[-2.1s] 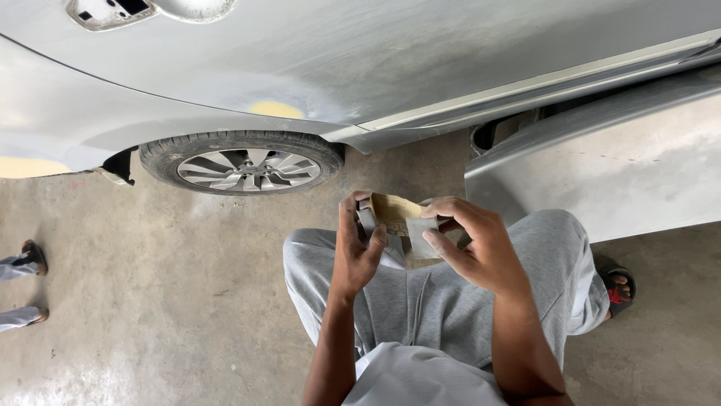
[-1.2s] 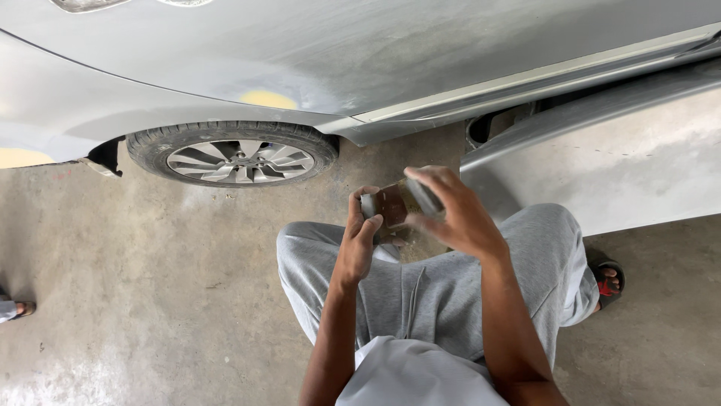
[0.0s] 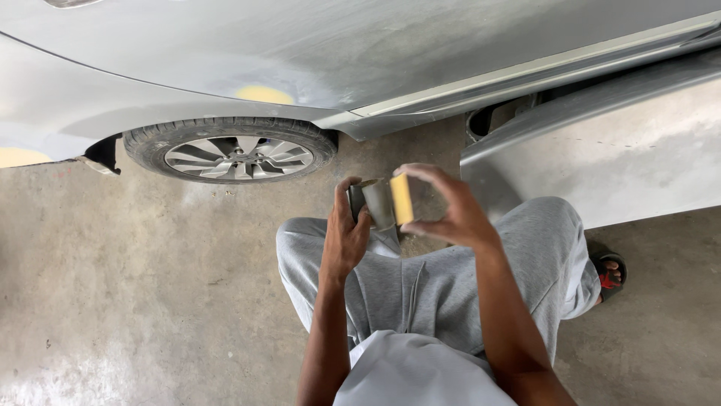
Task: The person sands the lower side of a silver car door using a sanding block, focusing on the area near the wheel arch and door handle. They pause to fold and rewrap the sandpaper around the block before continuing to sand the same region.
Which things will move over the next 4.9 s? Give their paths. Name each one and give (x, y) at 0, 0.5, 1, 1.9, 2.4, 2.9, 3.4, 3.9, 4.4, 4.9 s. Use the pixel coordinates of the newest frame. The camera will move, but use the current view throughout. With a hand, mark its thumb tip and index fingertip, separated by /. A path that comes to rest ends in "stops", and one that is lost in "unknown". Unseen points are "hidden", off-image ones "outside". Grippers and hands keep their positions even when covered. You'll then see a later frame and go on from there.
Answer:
grey sandpaper with yellow backing: (385, 201) (372, 195) (364, 180) (381, 197) (377, 200) (383, 197) (387, 198) (392, 202) (395, 215) (388, 209)
reddish-brown sanding block: (406, 200) (408, 265) (396, 214) (424, 197) (423, 191) (416, 196) (415, 193) (397, 197) (380, 204) (383, 207)
dark grey sanding block: (356, 202) (343, 200) (345, 200) (365, 220) (370, 217) (380, 219) (394, 216) (402, 226) (364, 211) (365, 203)
left hand: (365, 206)/(358, 180) (372, 202)/(340, 182) (363, 195)/(341, 193) (377, 226)/(363, 176) (376, 213)/(366, 183) (384, 213)/(372, 193) (392, 213)/(364, 185) (378, 207)/(372, 186) (384, 218)/(379, 194) (381, 213)/(371, 181)
right hand: (397, 230)/(402, 174) (412, 281)/(385, 234) (394, 238)/(383, 196) (412, 211)/(415, 179) (411, 201)/(412, 179) (413, 205)/(410, 189) (407, 200)/(408, 182) (408, 195)/(408, 184) (423, 183)/(412, 173) (393, 240)/(391, 183)

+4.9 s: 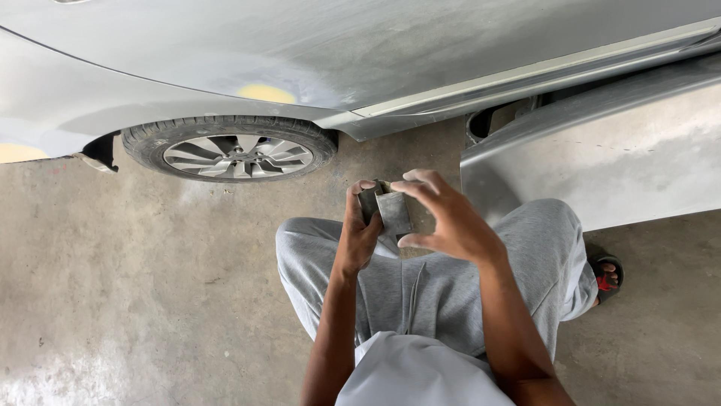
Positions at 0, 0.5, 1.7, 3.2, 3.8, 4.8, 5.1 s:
grey sandpaper with yellow backing: (391, 211) (391, 210) (382, 192) (450, 117) (287, 13) outside (260, 15)
reddish-brown sanding block: (385, 209) (389, 208) (384, 193) (456, 121) (295, 13) outside (265, 16)
dark grey sanding block: (367, 204) (371, 206) hidden hidden (314, 127) (297, 122) (303, 123)
left hand: (383, 215)/(374, 182) (385, 214)/(378, 186) (392, 215)/(379, 184) (388, 151)/(395, 138) (317, 120)/(317, 112) (298, 112)/(298, 103) (284, 104)/(282, 98)
right hand: (396, 243)/(395, 185) (390, 216)/(393, 199) (398, 194)/(398, 173) (447, 130)/(460, 117) (302, 27)/(298, 27) outside (271, 11)/(276, 1)

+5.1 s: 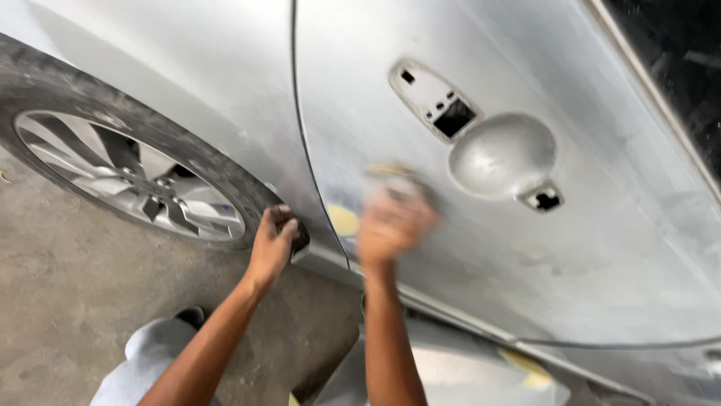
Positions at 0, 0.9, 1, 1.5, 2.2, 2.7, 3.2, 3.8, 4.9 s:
grey sandpaper with yellow backing: (394, 183) (547, 216) (384, 185) (335, 202) (348, 25) hidden hidden (356, 170) (340, 172)
reddish-brown sanding block: (398, 188) (545, 222) (389, 191) (357, 200) hidden hidden hidden hidden hidden
dark grey sanding block: (297, 239) (302, 240) (304, 239) (304, 238) hidden hidden (280, 259) hidden hidden
left hand: (297, 213)/(292, 201) (299, 193)/(315, 186) (300, 192)/(318, 189) (303, 195)/(313, 189) (306, 201)/(313, 195) (309, 201)/(317, 194) (311, 203)/(318, 196) (306, 202)/(317, 196) (308, 200)/(314, 192)
right hand: (408, 193)/(420, 196) (503, 211)/(521, 211) (389, 205)/(394, 202) (345, 198)/(345, 196) (373, 113)/(368, 116) (380, 144)/(372, 135) (377, 123)/(374, 110) (366, 193)/(366, 192) (348, 156)/(342, 159)

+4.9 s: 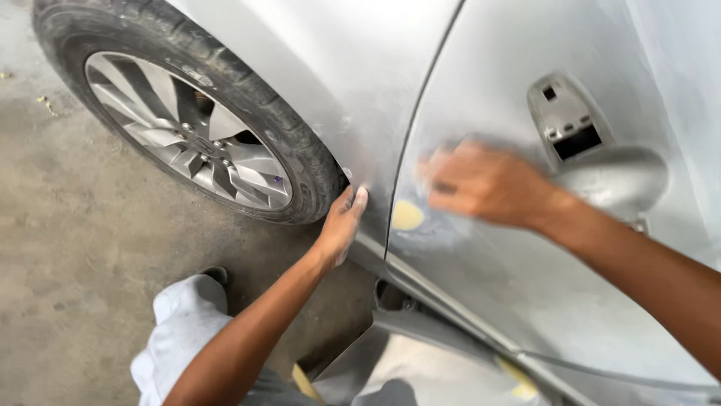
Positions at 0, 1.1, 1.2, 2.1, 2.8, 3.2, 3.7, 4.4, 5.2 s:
grey sandpaper with yellow backing: (434, 169) hidden hidden hidden (405, 202) (408, 192) (423, 216) (450, 227) (478, 238)
reddish-brown sanding block: hidden hidden hidden hidden (436, 202) (432, 195) (441, 217) (467, 229) (494, 241)
right hand: (445, 155)/(439, 157) (490, 90)/(494, 95) (491, 107)/(494, 114) (499, 93)/(496, 96) (399, 197)/(396, 188) (406, 209)/(403, 205) (419, 222)/(418, 222) (462, 186)/(450, 181) (476, 252)/(471, 253)

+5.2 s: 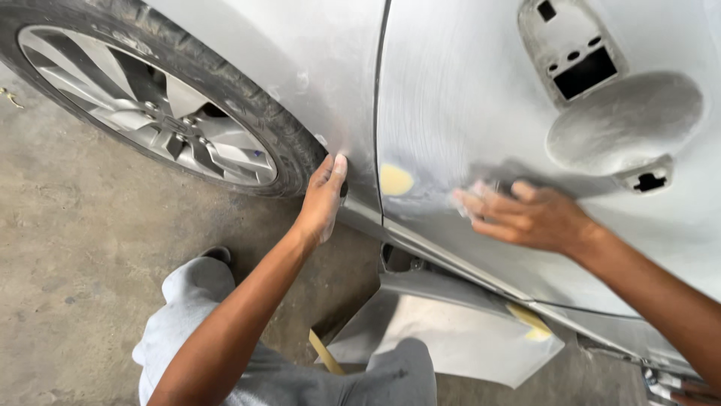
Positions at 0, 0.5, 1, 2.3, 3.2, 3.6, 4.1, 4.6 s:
grey sandpaper with yellow backing: (479, 195) (496, 131) (515, 75) (502, 169) (514, 190) (492, 98) (486, 118) (490, 132)
reddish-brown sanding block: (496, 197) hidden hidden (516, 169) (525, 194) (499, 98) (492, 120) (499, 134)
right hand: (477, 210)/(471, 212) (497, 170)/(492, 152) (512, 161)/(504, 145) (492, 189)/(472, 185) (486, 192)/(496, 205) (492, 124)/(472, 121) (468, 138)/(450, 137) (482, 154)/(458, 146)

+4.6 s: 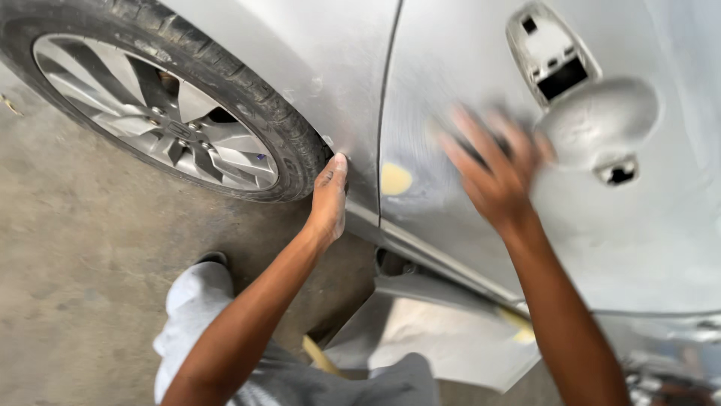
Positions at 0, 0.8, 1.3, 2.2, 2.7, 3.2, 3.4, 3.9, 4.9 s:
grey sandpaper with yellow backing: (479, 138) (432, 85) (426, 35) (479, 99) (476, 66) (479, 19) (467, 28) outside (492, 24)
reddish-brown sanding block: (487, 140) (439, 87) (438, 37) (498, 100) (496, 70) (494, 22) (486, 33) (497, 4) hidden
right hand: (471, 159)/(450, 151) (439, 112)/(413, 106) (449, 86)/(416, 76) (488, 104)/(470, 91) (480, 87)/(471, 76) (481, 62)/(458, 46) (477, 128)/(467, 114) (468, 71)/(457, 68) (485, 70)/(470, 72)

